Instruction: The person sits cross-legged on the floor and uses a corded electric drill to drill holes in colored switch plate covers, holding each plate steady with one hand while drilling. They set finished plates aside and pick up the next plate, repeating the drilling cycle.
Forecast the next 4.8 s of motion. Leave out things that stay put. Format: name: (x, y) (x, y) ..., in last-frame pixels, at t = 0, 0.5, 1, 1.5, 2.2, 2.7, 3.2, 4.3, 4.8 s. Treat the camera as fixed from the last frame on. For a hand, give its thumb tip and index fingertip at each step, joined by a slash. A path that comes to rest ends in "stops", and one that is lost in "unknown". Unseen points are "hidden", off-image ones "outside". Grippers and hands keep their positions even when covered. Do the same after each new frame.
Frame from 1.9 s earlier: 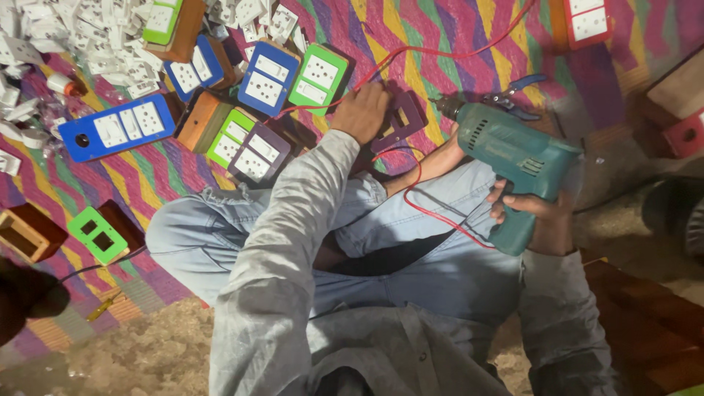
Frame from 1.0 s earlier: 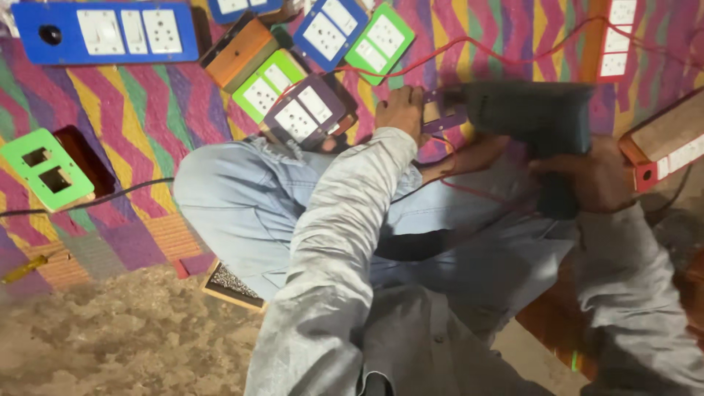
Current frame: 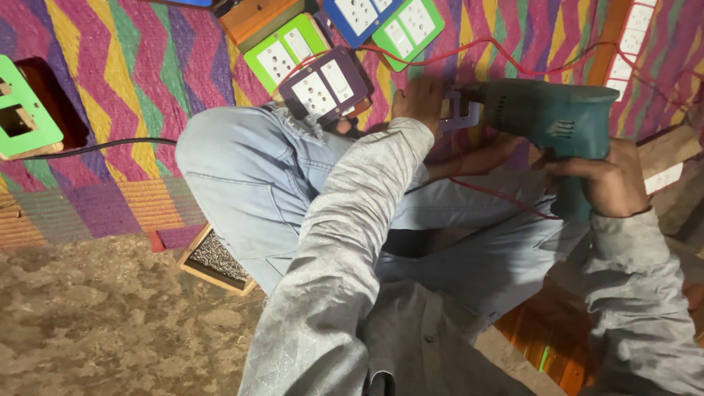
teal corded electric drill: (548, 119) (555, 81) (557, 55) (555, 62) (614, 179) (584, 188) (582, 185) (574, 156) (555, 165)
wooden box with purple switch plate: (456, 110) (457, 111) (456, 110) (456, 111) (455, 108) (461, 109) (455, 111) outside hidden
left hand: (435, 121)/(441, 81) (434, 121)/(440, 82) (437, 128)/(436, 83) (439, 132)/(434, 87) (453, 92)/(458, 84) (464, 88)/(463, 80) (444, 134)/(449, 85) (19, 92)/outside (130, 75)/(37, 37)
right hand: (559, 164)/(548, 152) (574, 124)/(566, 122) (569, 98)/(573, 92) (570, 102)/(560, 96) (611, 228)/(603, 202) (570, 230)/(566, 191) (567, 223)/(565, 194) (521, 159)/(516, 145) (529, 203)/(523, 195)

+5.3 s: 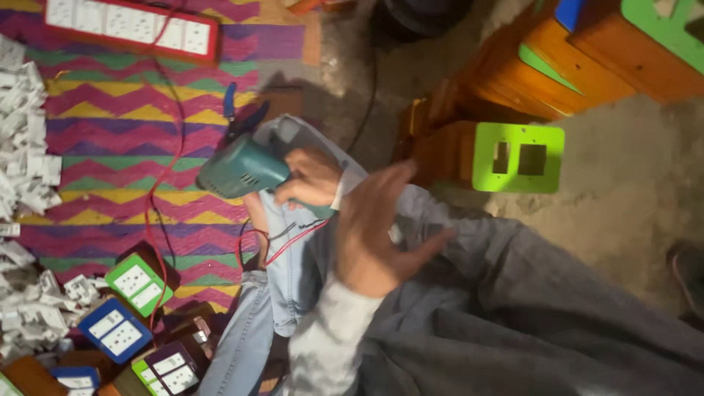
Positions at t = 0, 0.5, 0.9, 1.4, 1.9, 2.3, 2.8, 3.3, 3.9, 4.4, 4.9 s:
teal corded electric drill: (249, 172) (248, 171) (267, 148) (265, 141) (260, 177) (245, 180) (238, 198) (229, 182) (222, 192) stops
wooden box with lime green switch plate: (515, 157) (511, 159) (259, 251) (204, 226) (204, 227) (204, 224) (204, 223) (202, 229) stops
left hand: (436, 235)/(397, 176) (510, 201)/(498, 121) (291, 276)/(223, 267) (237, 230)/(186, 239) (230, 232)/(200, 240) (230, 233)/(195, 237) (228, 231)/(193, 234) (221, 237)/(195, 239) stops
right hand: (280, 199)/(286, 194) (285, 199)/(294, 197) (296, 178)/(290, 171) (302, 163)/(276, 145) (305, 181)/(291, 177) (289, 185)/(281, 181) (279, 207)/(273, 201) (270, 184)/(264, 168) (267, 195)/(260, 182) stops

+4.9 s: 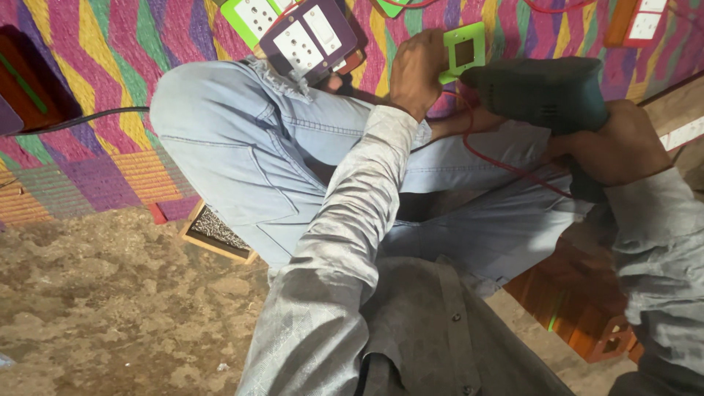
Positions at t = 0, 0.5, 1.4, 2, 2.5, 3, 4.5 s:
teal corded electric drill: (544, 96) (547, 94) (569, 101) (619, 142) (598, 139) (586, 142) (544, 114)
left hand: (434, 65)/(445, 38) (433, 65)/(445, 36) (443, 65)/(448, 32) (455, 75)/(461, 70) (455, 73)/(461, 51) (444, 86)/(450, 30) (433, 75)/(436, 42)
right hand: (554, 148)/(562, 146) (557, 147)/(566, 145) (575, 149)/(577, 115) (610, 188)/(603, 159) (593, 184)/(580, 159) (572, 186)/(574, 152) (551, 169)/(560, 153)

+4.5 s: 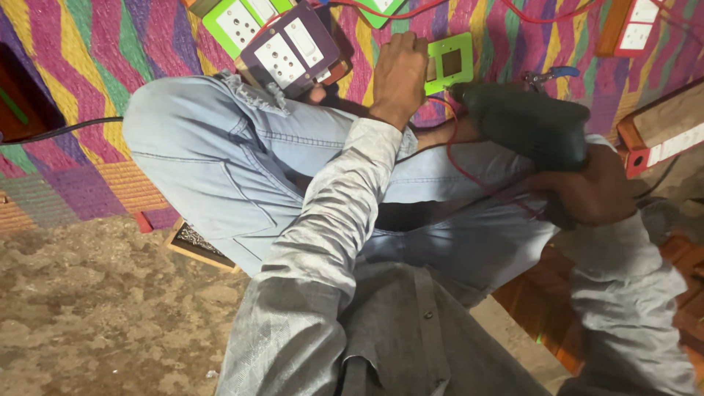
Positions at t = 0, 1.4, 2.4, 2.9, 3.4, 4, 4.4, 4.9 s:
teal corded electric drill: (530, 126) (548, 87) (550, 78) (557, 79) (558, 68) (548, 69) stops
left hand: (421, 84)/(423, 51) (415, 72)/(423, 51) (419, 69)/(423, 47) (413, 67)/(422, 48) (417, 59)/(424, 42) (418, 64)/(422, 42) stops
right hand: (536, 182)/(546, 166) (544, 141)/(536, 126) (554, 128)/(545, 102) (569, 125)/(552, 101) (563, 118)/(549, 97) (555, 121)/(542, 98) stops

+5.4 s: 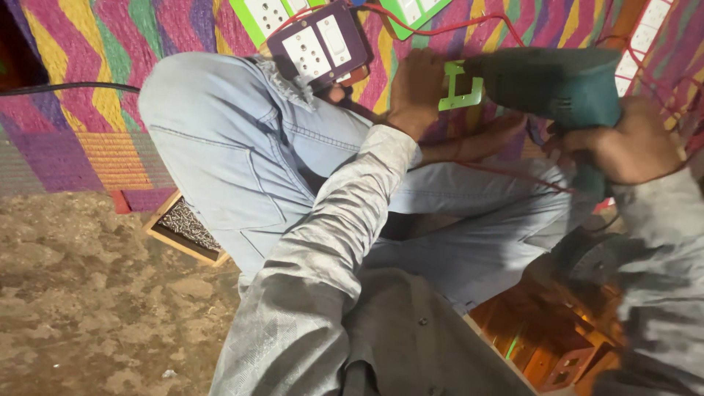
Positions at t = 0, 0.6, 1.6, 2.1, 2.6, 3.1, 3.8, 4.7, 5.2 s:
teal corded electric drill: (559, 90) (566, 71) (594, 63) (574, 79) (591, 108) (593, 177) (583, 178) (573, 179) (574, 180)
left hand: (436, 85)/(441, 65) (438, 77)/(441, 58) (433, 88)/(440, 70) (436, 87)/(438, 68) (438, 87)/(440, 65) (454, 88)/(464, 58) (460, 60)/(460, 42) (457, 61)/(459, 47) (447, 74)/(451, 62)
right hand: (564, 143)/(553, 138) (580, 119)/(578, 121) (567, 128)/(565, 130) (586, 131)/(590, 128) (585, 142)/(580, 129) (584, 223)/(573, 193) (575, 217)/(567, 188) (560, 216)/(558, 186) (558, 217)/(559, 192)

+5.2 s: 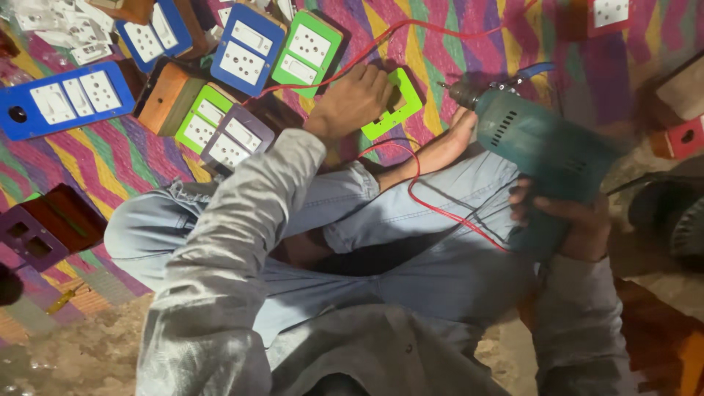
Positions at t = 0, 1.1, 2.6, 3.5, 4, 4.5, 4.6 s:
left hand: (376, 100)/(375, 88) (381, 85)/(382, 68) (373, 88)/(369, 84) (366, 93)/(361, 93) (371, 96)/(365, 89) (374, 86)/(364, 90) (377, 83)/(366, 90)

